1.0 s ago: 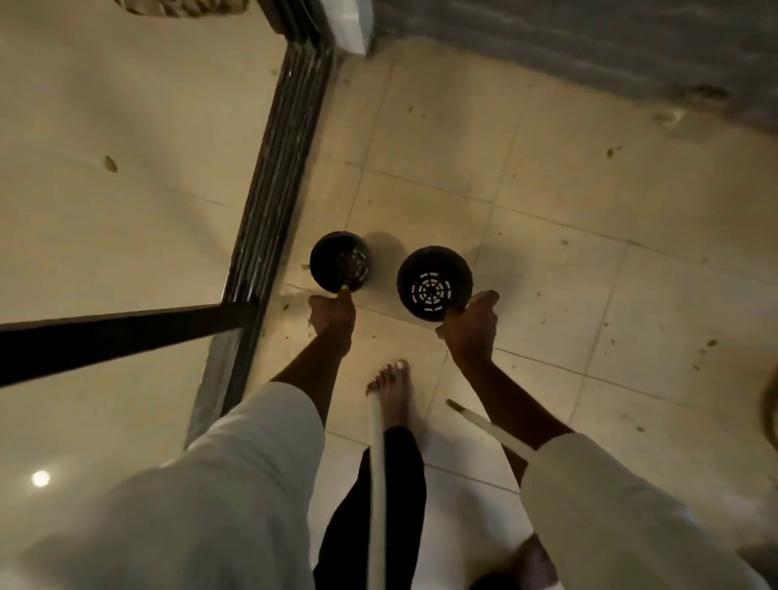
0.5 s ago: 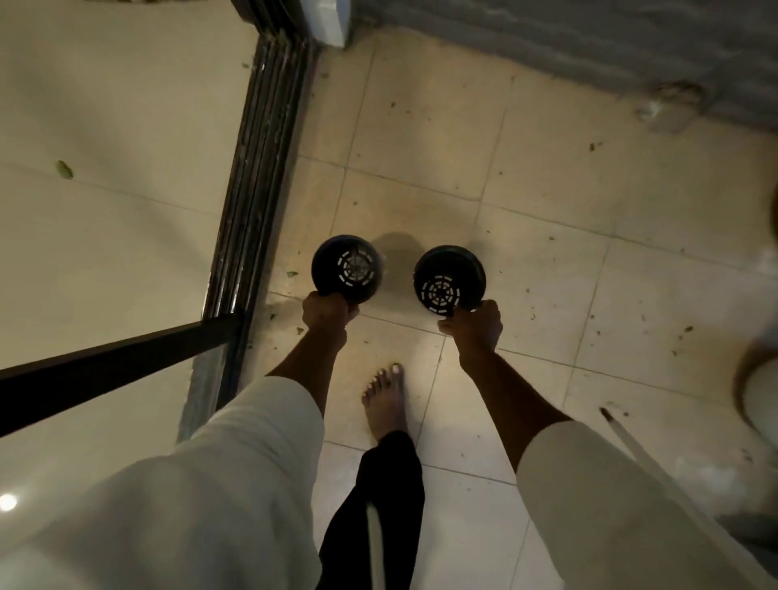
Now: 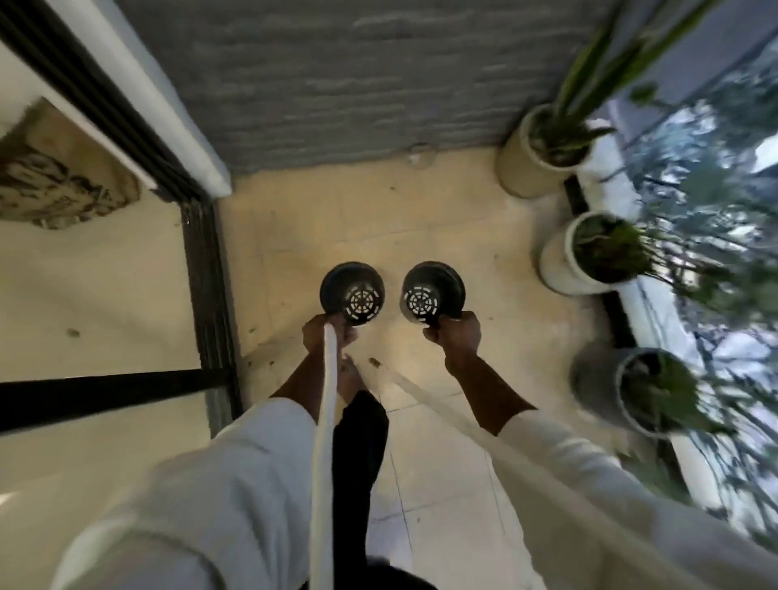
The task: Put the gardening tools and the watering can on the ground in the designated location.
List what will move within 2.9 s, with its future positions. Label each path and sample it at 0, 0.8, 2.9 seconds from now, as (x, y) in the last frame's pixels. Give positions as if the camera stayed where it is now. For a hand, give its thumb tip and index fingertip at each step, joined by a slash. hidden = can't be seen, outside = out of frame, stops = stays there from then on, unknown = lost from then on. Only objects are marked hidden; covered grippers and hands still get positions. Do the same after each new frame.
black plastic pot: (353, 293) outside outside
black plastic pot: (433, 293) outside outside
left hand: (345, 317)/(350, 327) outside outside
right hand: (431, 324)/(437, 323) outside outside

